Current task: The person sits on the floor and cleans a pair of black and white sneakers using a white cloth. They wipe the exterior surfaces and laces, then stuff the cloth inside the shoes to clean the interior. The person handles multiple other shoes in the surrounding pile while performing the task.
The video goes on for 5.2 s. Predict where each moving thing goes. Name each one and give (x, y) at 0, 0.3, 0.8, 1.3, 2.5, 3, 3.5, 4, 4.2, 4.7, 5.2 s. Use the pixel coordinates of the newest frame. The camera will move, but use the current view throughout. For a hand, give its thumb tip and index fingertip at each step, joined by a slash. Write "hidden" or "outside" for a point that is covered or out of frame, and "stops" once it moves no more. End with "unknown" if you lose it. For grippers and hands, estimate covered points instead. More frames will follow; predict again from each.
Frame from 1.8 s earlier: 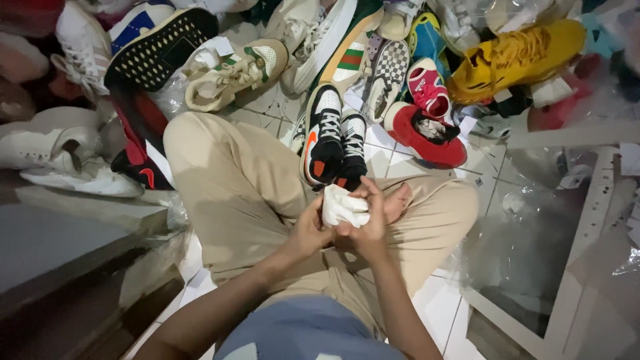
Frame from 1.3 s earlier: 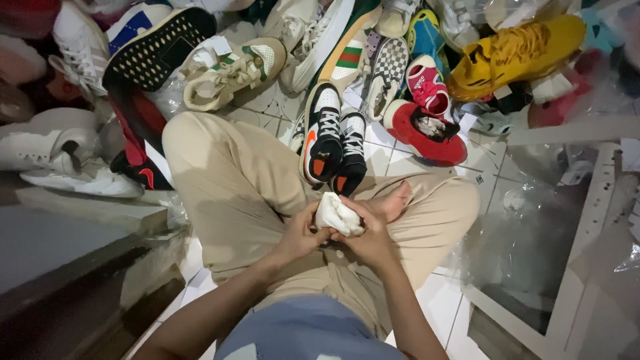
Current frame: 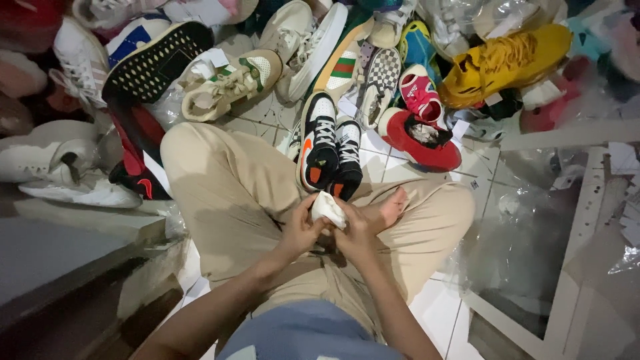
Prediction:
white wadded cloth: (328, 209) (332, 205) (333, 197) (334, 198) (356, 195) (356, 196) (359, 193) (343, 181) (331, 179) (327, 177) (333, 176)
left hand: (326, 213)/(322, 193) (332, 208)/(329, 191) (334, 205)/(328, 181) (337, 201)/(331, 184) (316, 161)/(325, 149) (320, 171)/(337, 146) (328, 158)/(330, 147) (331, 151)/(323, 147) (332, 149)/(322, 147) (331, 156)/(329, 153) (332, 160)/(332, 151)
right hand: (334, 221)/(333, 197) (335, 214)/(336, 201) (326, 215)/(334, 184) (332, 209)/(340, 190) (359, 197)/(368, 186) (359, 198)/(367, 186) (363, 193)/(374, 183) (339, 187)/(357, 179) (327, 185)/(342, 176) (327, 184)/(331, 174) (320, 181)/(337, 169)

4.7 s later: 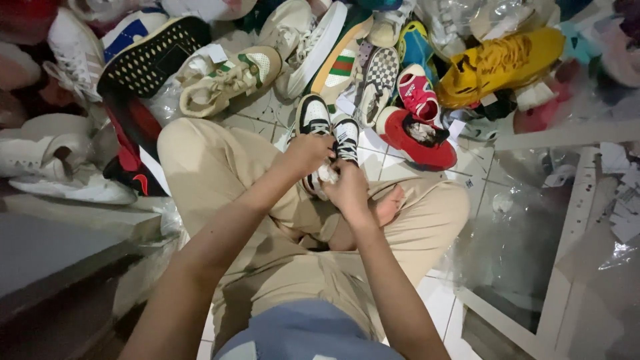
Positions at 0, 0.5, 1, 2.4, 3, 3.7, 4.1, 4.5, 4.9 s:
white wadded cloth: (327, 174) (332, 173) (309, 168) (314, 158) (311, 164) (311, 161) (318, 165) (304, 161) (305, 162)
black and white sneaker with orange swoosh: (314, 135) (308, 135) (304, 138) (300, 131) (298, 128) (301, 130) (305, 127) (300, 127) (295, 129)
left hand: (331, 154)/(329, 151) (332, 157)/(331, 149) (308, 145)/(314, 138) (311, 147)/(315, 137) (310, 153)/(307, 142) (310, 157)/(304, 158) (322, 160)/(314, 145) (310, 152)/(307, 147) (302, 163)/(299, 157)
right hand: (327, 182)/(332, 171) (320, 179)/(336, 167) (299, 181)/(319, 159) (307, 165)/(318, 134) (296, 176)/(312, 136) (311, 163)/(318, 142) (305, 173)/(320, 141) (305, 167)/(313, 145) (302, 170)/(311, 144)

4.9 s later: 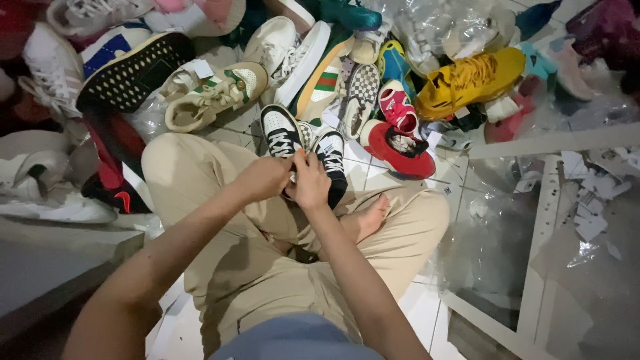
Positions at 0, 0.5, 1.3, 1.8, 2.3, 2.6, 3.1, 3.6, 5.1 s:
white wadded cloth: (293, 177) (294, 173) (291, 172) (290, 172) (302, 180) (309, 176) (295, 187) (309, 193) (343, 185)
black and white sneaker with orange swoosh: (283, 145) (280, 145) (278, 144) (281, 145) (289, 148) (312, 134) (290, 141) (309, 150) (347, 154)
left hand: (290, 178)/(287, 172) (290, 166)/(281, 171) (286, 176)/(281, 179) (284, 164)/(281, 166) (301, 168)/(291, 169) (312, 187)/(275, 139) (292, 184)/(270, 144) (301, 191)/(286, 152) (340, 200)/(322, 156)
right hand: (290, 184)/(298, 159) (285, 182)/(290, 150) (290, 185)/(287, 144) (293, 169)/(295, 144) (308, 185)/(315, 154) (314, 186)/(335, 150) (298, 198)/(307, 169) (312, 192)/(328, 159) (345, 186)/(370, 151)

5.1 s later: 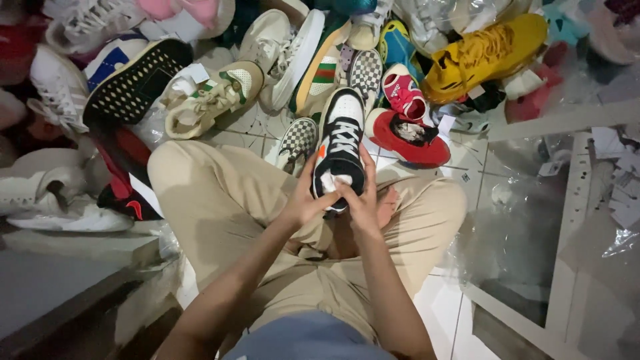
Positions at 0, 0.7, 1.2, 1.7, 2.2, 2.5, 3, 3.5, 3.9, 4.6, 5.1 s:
white wadded cloth: (335, 182) (418, 201) (404, 175) (385, 143) (352, 168) (347, 184) stops
black and white sneaker with orange swoosh: (340, 148) (411, 170) (389, 178) (380, 156) (358, 165) (359, 165) (358, 163) (358, 163) (358, 167) (354, 172) (354, 172)
cream sneaker with green and red stripe: (324, 70) (324, 70) (324, 70) (324, 70) (324, 70) (323, 65) (323, 60) (231, 45) (185, 83) (168, 90) (168, 90)
clear plastic bag: (455, 14) (455, 14) (455, 14) (455, 14) (455, 14) (455, 14) (455, 14) (455, 14) (455, 14) (455, 14) outside
left hand: (336, 196)/(316, 152) (347, 205)/(331, 167) (334, 191)/(313, 162) (302, 168)/(302, 154) (310, 145)/(309, 135) (325, 105)/(305, 72) (316, 91)/(313, 52) (221, 64)/(162, 38) (104, 76)/(108, 68) (294, 138)/(292, 117) (273, 127)/(248, 127)
right hand: (337, 183)/(363, 144) (421, 187)/(417, 182) (393, 160)/(388, 172) (396, 155)/(400, 155) (364, 173)/(377, 154) (355, 183)/(370, 157) (347, 185)/(363, 153) (361, 165)/(374, 139) (363, 154)/(368, 133) (363, 112)/(369, 85) outside

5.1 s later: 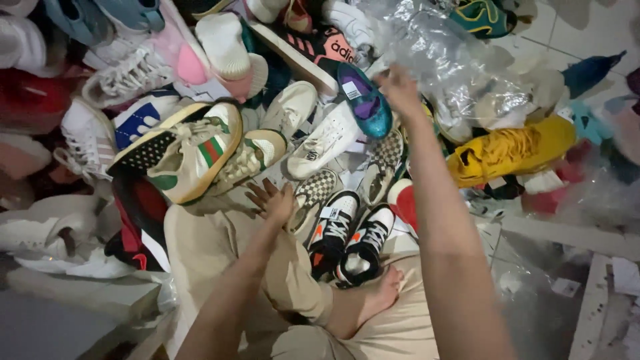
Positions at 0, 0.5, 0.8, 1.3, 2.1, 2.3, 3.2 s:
clear plastic bag: (455, 68) (500, 44) (473, 40) (436, 29) stops
crumpled grey paper wad: hidden hidden hidden (402, 20) (373, 144) (354, 211) (362, 234)
left hand: (288, 183)/(263, 178) (292, 184)/(292, 194) (291, 188)/(282, 198) (292, 194)/(291, 217) (292, 187)/(295, 203) (292, 189)/(295, 208) (289, 194)/(291, 219)
right hand: (372, 73)/(391, 62) (400, 44)/(391, 27) (400, 24)/outside (378, 20)/outside (388, 136)/(363, 108) (386, 119)/(368, 90) (371, 12)/(389, 0)

